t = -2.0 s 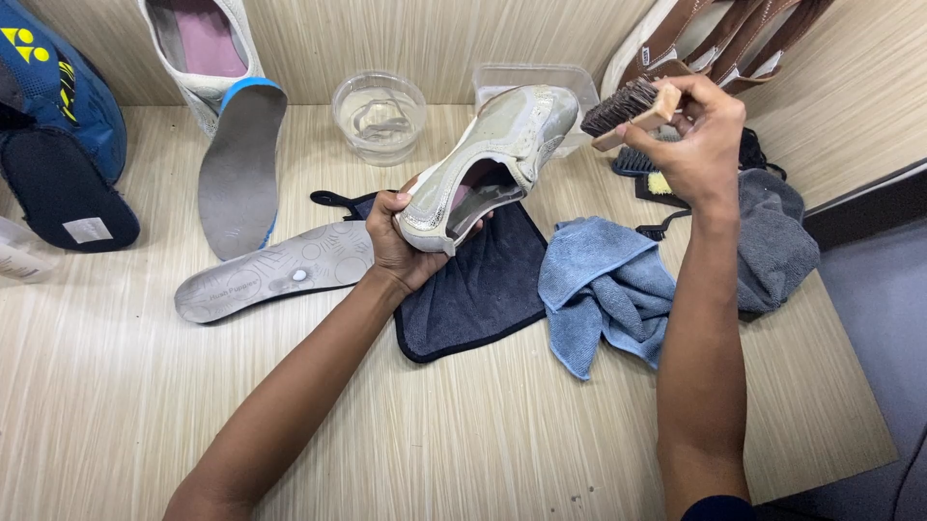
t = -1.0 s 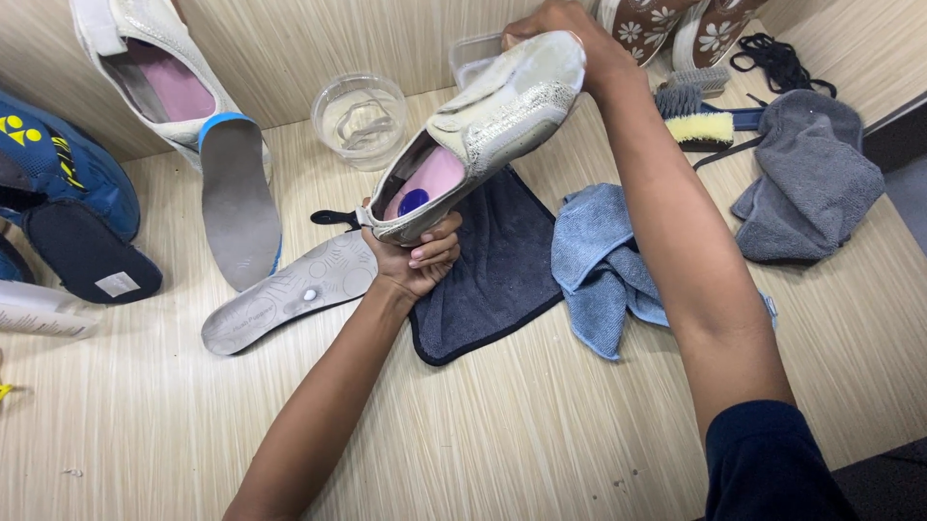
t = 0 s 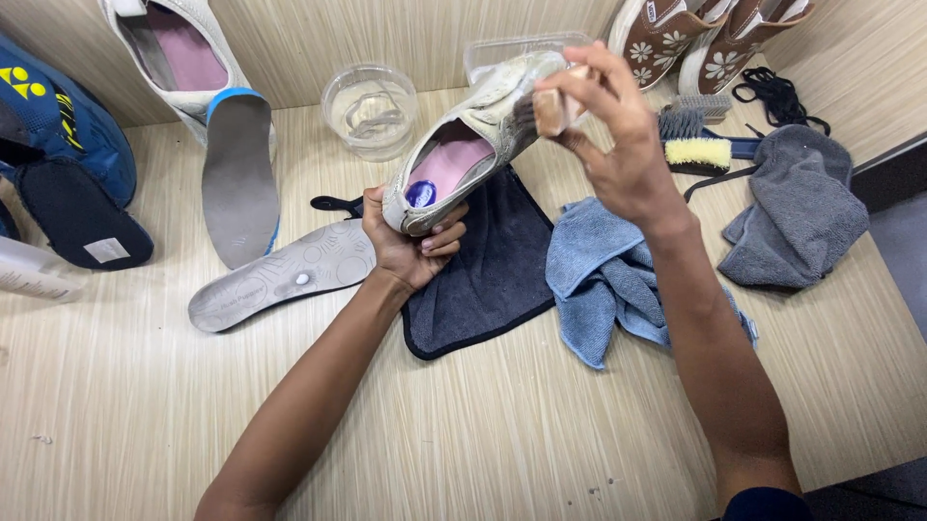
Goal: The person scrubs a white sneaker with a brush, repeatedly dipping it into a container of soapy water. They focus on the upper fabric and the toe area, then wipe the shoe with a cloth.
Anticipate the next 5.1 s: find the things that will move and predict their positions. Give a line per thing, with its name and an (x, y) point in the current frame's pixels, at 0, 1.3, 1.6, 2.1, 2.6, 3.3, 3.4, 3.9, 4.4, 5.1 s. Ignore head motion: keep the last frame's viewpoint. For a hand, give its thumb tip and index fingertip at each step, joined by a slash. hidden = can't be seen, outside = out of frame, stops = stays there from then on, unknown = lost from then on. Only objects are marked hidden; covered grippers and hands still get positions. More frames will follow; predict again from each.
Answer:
white slip-on sneaker with pink lining: (475, 142) (498, 159) (445, 146) (470, 189) (497, 207) (499, 203) (495, 205) (500, 206) (501, 190) (512, 193)
wooden brush with dark bristles: (556, 106) (586, 181) (530, 246) (624, 191) (572, 178) (587, 186) (575, 196) (577, 182) (576, 184) (565, 175)
left hand: (389, 184)/(450, 201) (387, 199)/(449, 221) (325, 202)/(406, 215) (366, 203)/(413, 243) (418, 213)/(448, 242) (410, 201)/(466, 219) (402, 205)/(435, 188) (484, 238)/(460, 208) (466, 209)/(453, 240) (483, 229)/(478, 181)
right hand: (546, 127)/(541, 86) (567, 207)/(574, 186) (503, 260)/(510, 197) (614, 215)/(625, 164) (551, 189)/(559, 156) (557, 200)/(567, 142) (547, 216)/(559, 151) (571, 189)/(578, 153) (551, 206)/(562, 164) (533, 214)/(541, 171)

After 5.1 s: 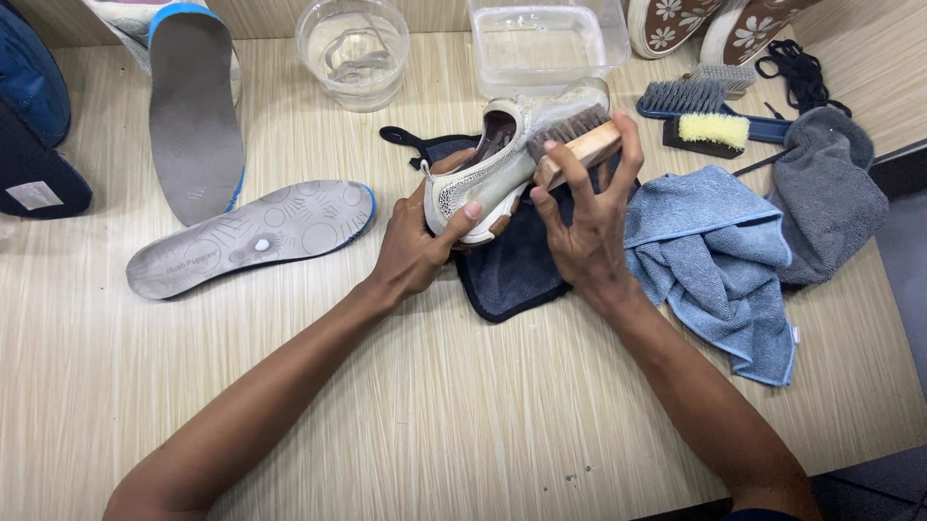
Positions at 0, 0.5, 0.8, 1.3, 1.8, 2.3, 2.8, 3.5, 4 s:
wooden brush with dark bristles: (575, 146) (551, 172) (545, 188) (556, 175) (568, 171) (553, 179) (575, 165) (576, 167) (640, 149)
left hand: (478, 202)/(474, 144) (483, 230)/(485, 183) (481, 218)/(478, 174) (476, 212)/(475, 174) (484, 228)/(483, 185) (485, 221)/(469, 191) (482, 134)/(496, 121) (483, 130)/(492, 109) (484, 127)/(493, 117)
right hand: (534, 188)/(548, 139) (527, 220)/(517, 176) (524, 233)/(521, 193) (523, 205)/(542, 173) (540, 194)/(560, 161) (520, 209)/(540, 175) (551, 183)/(570, 152) (556, 183)/(575, 149) (650, 161)/(648, 128)

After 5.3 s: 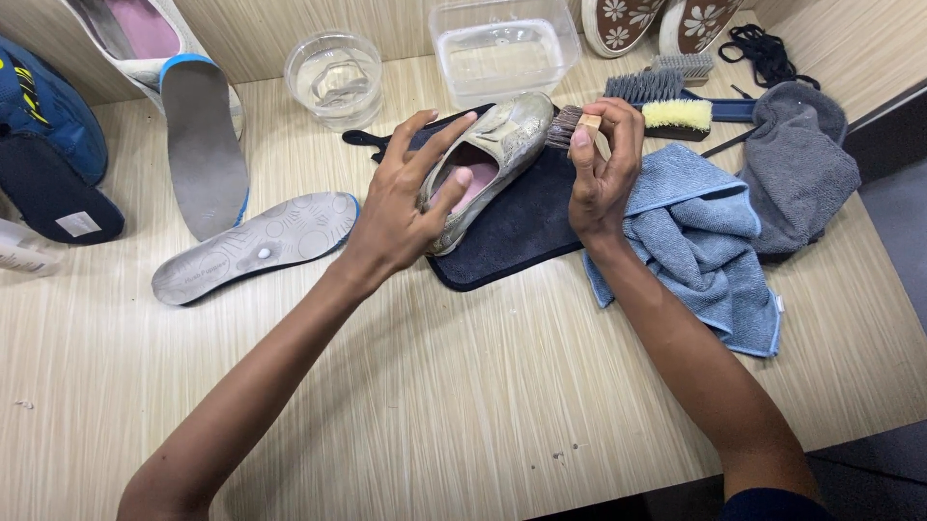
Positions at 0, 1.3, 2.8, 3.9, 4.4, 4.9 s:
white slip-on sneaker with pink lining: (488, 168) (475, 145) (476, 149) (472, 154) (489, 159) (488, 166)
wooden brush with dark bristles: (578, 133) (540, 138) (472, 199) (471, 192) (555, 46) (503, 19)
left hand: (465, 168)/(471, 110) (460, 214)/(431, 198) (416, 181)/(434, 195) (422, 207)/(450, 201) (473, 244)/(457, 192) (473, 243)/(462, 184)
right hand: (585, 129)/(590, 111) (500, 177)/(572, 149) (453, 244)/(501, 204) (448, 234)/(517, 222) (545, 45)/(610, 42) (478, 15)/outside

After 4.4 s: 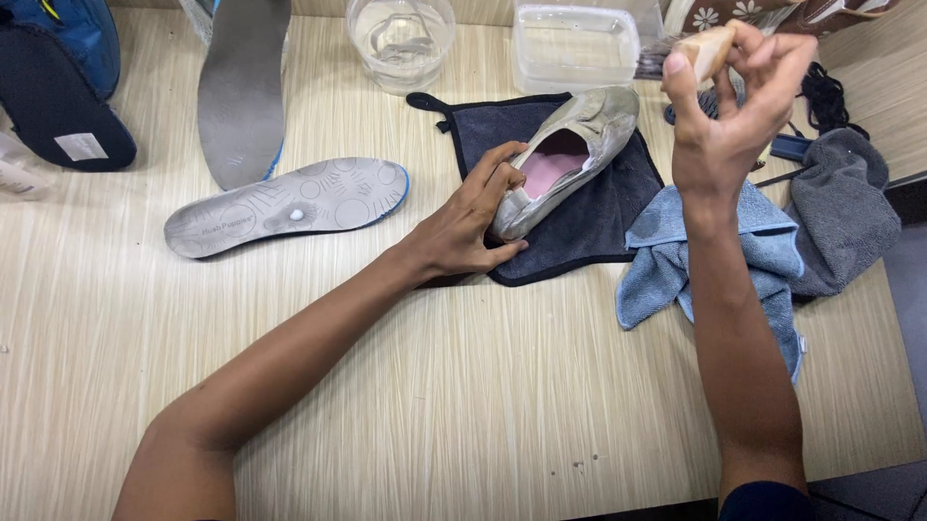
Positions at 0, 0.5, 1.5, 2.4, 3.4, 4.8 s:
white slip-on sneaker with pink lining: (565, 159) (572, 169) (572, 156) (611, 146) (583, 153) (578, 155)
wooden brush with dark bristles: (687, 58) (595, 8) outside (600, 208) (603, 126) (577, 148)
left hand: (526, 244)/(525, 188) (532, 245)/(545, 184) (541, 233)/(525, 151) (573, 243)/(586, 169) (560, 210)/(556, 125) (544, 199)/(556, 135)
right hand: (678, 54)/(749, 66) outside outside (556, 241)/(644, 210) (582, 166)/(654, 115) (559, 191)/(640, 134)

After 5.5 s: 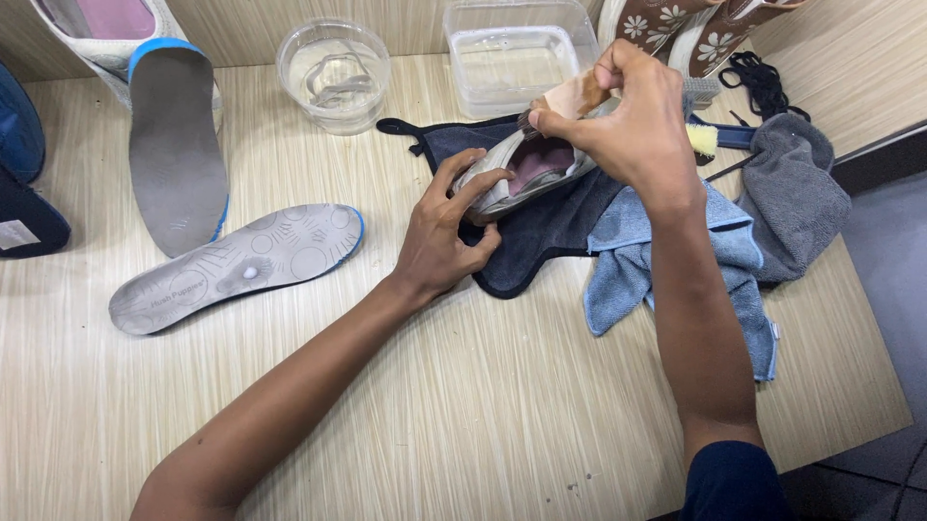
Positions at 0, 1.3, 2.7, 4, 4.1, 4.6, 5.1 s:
white slip-on sneaker with pink lining: (533, 166) (503, 207) (496, 188) (499, 194) (499, 192) (492, 186) (500, 180)
wooden brush with dark bristles: (566, 103) hidden (531, 12) (587, 162) (572, 175) (586, 166) (584, 159)
left hand: (488, 225)/(511, 175) (415, 207)/(409, 204) (403, 171)/(396, 188) (441, 205)/(446, 176) (444, 211)/(447, 173) (475, 209)/(466, 208) (487, 207)/(481, 210)

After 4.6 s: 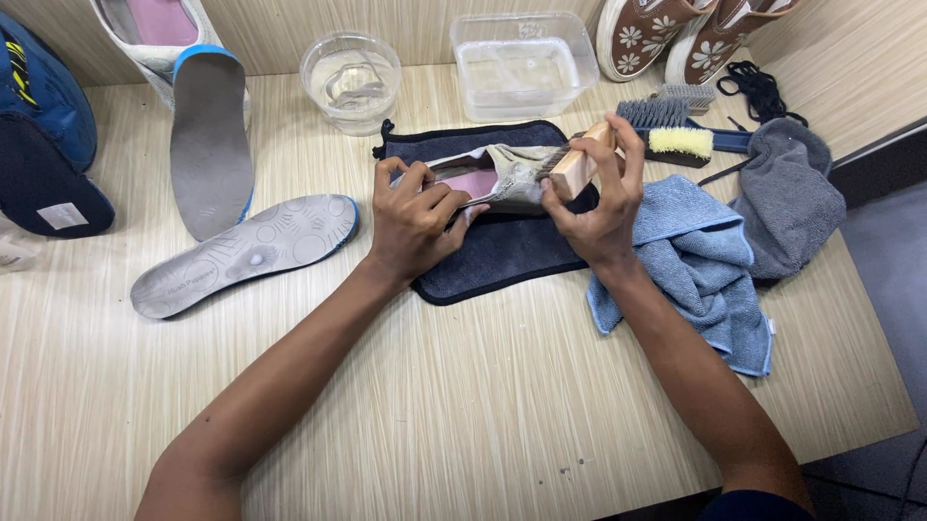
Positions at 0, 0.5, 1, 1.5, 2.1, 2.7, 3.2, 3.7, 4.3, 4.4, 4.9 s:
wooden brush with dark bristles: (577, 161) (575, 154) (573, 149) (535, 160) (543, 159) (553, 150) (538, 139) (534, 152) (589, 126) (563, 142) (570, 130)
left hand: (474, 201)/(466, 200) (484, 198)/(478, 200) (512, 237)/(495, 198) (500, 237)/(500, 200) (496, 234)/(494, 193) (498, 233)/(500, 180) (477, 211)/(498, 192) (480, 212)/(494, 198) (532, 230)/(489, 196) (523, 217)/(493, 186) (515, 203)/(508, 175)
right hand: (545, 180)/(573, 146) (541, 177)/(567, 138) (551, 168)/(558, 130) (501, 188)/(530, 141) (513, 175)/(543, 139) (521, 165)/(559, 137) (508, 168)/(541, 129) (506, 178)/(533, 139) (549, 137)/(580, 113) (526, 157)/(552, 125) (530, 140)/(562, 119)

